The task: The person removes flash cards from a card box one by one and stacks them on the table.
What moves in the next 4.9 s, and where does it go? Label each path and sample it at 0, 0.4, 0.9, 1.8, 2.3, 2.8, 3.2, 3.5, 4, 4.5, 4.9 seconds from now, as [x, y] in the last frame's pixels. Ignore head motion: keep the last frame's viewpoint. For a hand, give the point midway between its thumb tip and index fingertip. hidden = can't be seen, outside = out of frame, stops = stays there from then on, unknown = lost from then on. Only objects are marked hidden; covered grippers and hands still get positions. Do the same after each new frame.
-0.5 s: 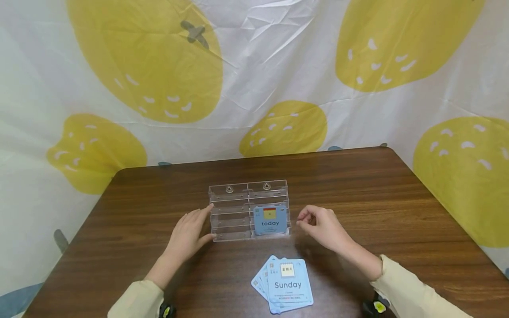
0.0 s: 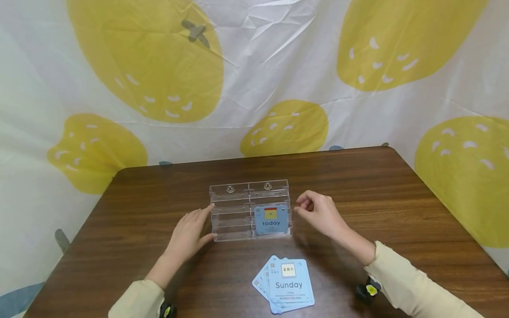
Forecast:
blue "today" flash card: [271, 220] [271, 220] [271, 220] [271, 219] [271, 220] [271, 219] [273, 214] [274, 211] [275, 214] [279, 227] [281, 235]
right hand: [297, 204] [293, 200] [290, 201] [286, 206] [286, 206] [287, 206] [290, 203] [291, 199] [293, 202] [296, 212] [298, 219]

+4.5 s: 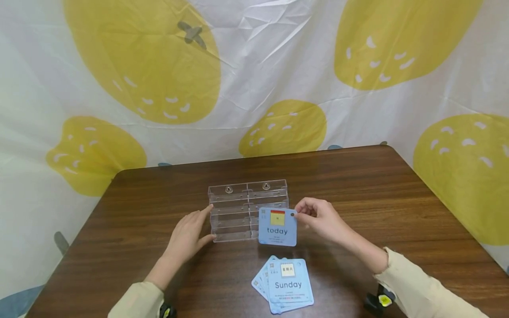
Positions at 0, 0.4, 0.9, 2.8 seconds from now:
blue "today" flash card: [278, 227] [279, 235] [280, 250] hidden
right hand: [295, 212] [297, 219] [296, 231] unknown

